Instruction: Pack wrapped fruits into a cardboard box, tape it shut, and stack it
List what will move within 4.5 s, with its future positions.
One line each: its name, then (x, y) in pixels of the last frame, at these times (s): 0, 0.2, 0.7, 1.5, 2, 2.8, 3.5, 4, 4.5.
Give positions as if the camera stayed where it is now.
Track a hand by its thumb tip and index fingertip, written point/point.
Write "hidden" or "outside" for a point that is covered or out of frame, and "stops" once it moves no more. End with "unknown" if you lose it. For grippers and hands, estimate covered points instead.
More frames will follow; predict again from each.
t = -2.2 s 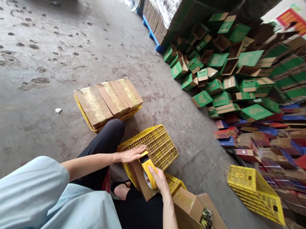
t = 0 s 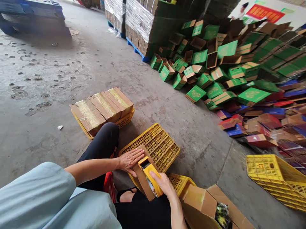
yellow tape dispenser: (152, 177) (152, 177) (149, 173) (155, 185) (154, 186) (149, 182) (150, 187) (151, 193) (149, 192)
left hand: (136, 177)/(145, 155) (136, 177)/(145, 155) (138, 173)/(145, 154) (137, 175)/(146, 155) (138, 180)/(148, 161) (136, 179)/(149, 162) (137, 182)/(150, 164) (137, 182)/(149, 165) (138, 181)/(151, 168)
right hand: (151, 170)/(152, 180) (151, 171)/(152, 181) (149, 166)/(149, 176) (154, 177)/(155, 188) (154, 179)/(154, 188) (151, 175)/(147, 185) (151, 178)/(149, 190) (152, 186)/(150, 197) (150, 182)/(148, 193)

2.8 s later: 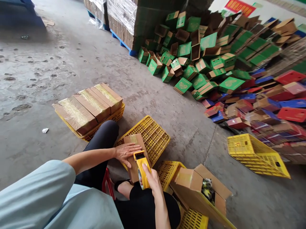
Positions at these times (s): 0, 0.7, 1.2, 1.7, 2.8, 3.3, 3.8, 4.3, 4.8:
small brown cardboard box: (137, 157) (137, 157) (137, 158) (137, 157) (136, 148) (137, 148) (137, 149) stops
yellow tape dispenser: (142, 170) (143, 174) (145, 179) (144, 178) (141, 173) (142, 177) (142, 180) (142, 185) (144, 191)
left hand: (130, 169)/(142, 152) (132, 172)/(143, 154) (132, 172)/(143, 155) (132, 171)/(144, 157) (131, 167)/(143, 155) (131, 167)/(143, 155) (130, 174)/(143, 160) (130, 177)/(143, 162) (130, 176)/(143, 164)
right hand: (144, 163)/(142, 173) (144, 166)/(143, 177) (146, 172)/(145, 182) (144, 169)/(142, 179) (141, 166)/(139, 175) (142, 171)/(139, 181) (143, 173)/(139, 183) (144, 178)/(140, 186) (144, 183)/(141, 191)

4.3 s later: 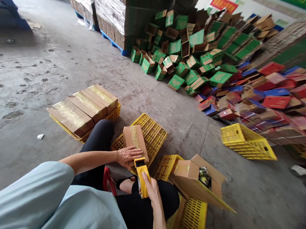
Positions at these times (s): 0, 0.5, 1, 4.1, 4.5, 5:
small brown cardboard box: (135, 145) (136, 146) (135, 146) (142, 153) (142, 154) (143, 159)
yellow tape dispenser: (143, 177) (145, 182) (144, 185) (155, 168) (159, 172) (159, 182)
left hand: (131, 171)/(142, 156) (131, 171)/(142, 158) (131, 170)/(142, 162) (136, 158)/(136, 142) (148, 161)/(156, 140) (149, 170)/(158, 148)
right hand: (144, 170)/(141, 179) (145, 174)/(142, 183) (145, 177)/(142, 186) (157, 159)/(155, 170) (165, 166)/(157, 174) (168, 180)/(162, 177)

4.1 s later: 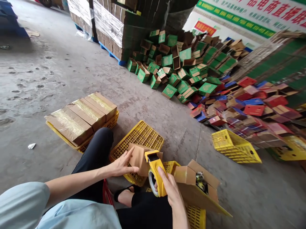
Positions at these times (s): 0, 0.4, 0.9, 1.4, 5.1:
yellow tape dispenser: (157, 174) (160, 178) (160, 188) (159, 183) (151, 169)
left hand: (138, 166)/(137, 149) (149, 168)/(155, 147) (151, 177)/(157, 155) (148, 173)/(154, 152) (136, 162)/(144, 146)
right hand: (158, 165)/(156, 176) (166, 172)/(158, 180) (168, 186)/(162, 183) (166, 177)/(159, 176) (151, 165)/(149, 167)

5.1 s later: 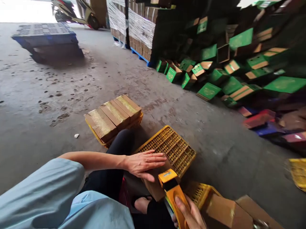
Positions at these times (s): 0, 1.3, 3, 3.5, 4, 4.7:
small brown cardboard box: (157, 178) (161, 181) (158, 175) (157, 170) (156, 169) (154, 171)
yellow tape dispenser: (175, 198) (181, 227) (178, 219) (171, 196) (166, 178) (158, 163)
left hand: (155, 182)/(167, 164) (153, 202)/(169, 185) (159, 165)/(157, 152) (159, 150)/(157, 155) (154, 143)/(153, 146) (151, 145)/(157, 146)
right hand: (175, 194)/(172, 194) (182, 220)/(179, 227) (179, 217)/(176, 225) unknown

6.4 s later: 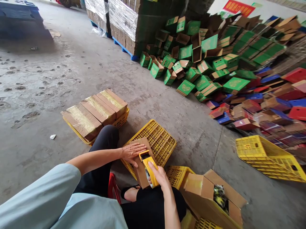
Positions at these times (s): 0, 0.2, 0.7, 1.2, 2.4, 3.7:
small brown cardboard box: (143, 163) (143, 162) (144, 164) (144, 163) (144, 164) (148, 156)
yellow tape dispenser: (150, 169) (150, 169) (153, 180) (153, 178) (156, 192) (158, 190)
left hand: (138, 166)/(147, 151) (138, 165)/(147, 150) (138, 169)/(147, 151) (140, 175)/(149, 156) (140, 184)/(151, 165) (144, 173)/(154, 161)
right hand: (149, 161)/(148, 169) (150, 161)/(149, 170) (152, 172)/(152, 181) (153, 172)/(151, 181) (157, 183)/(155, 193) (159, 182)/(155, 189)

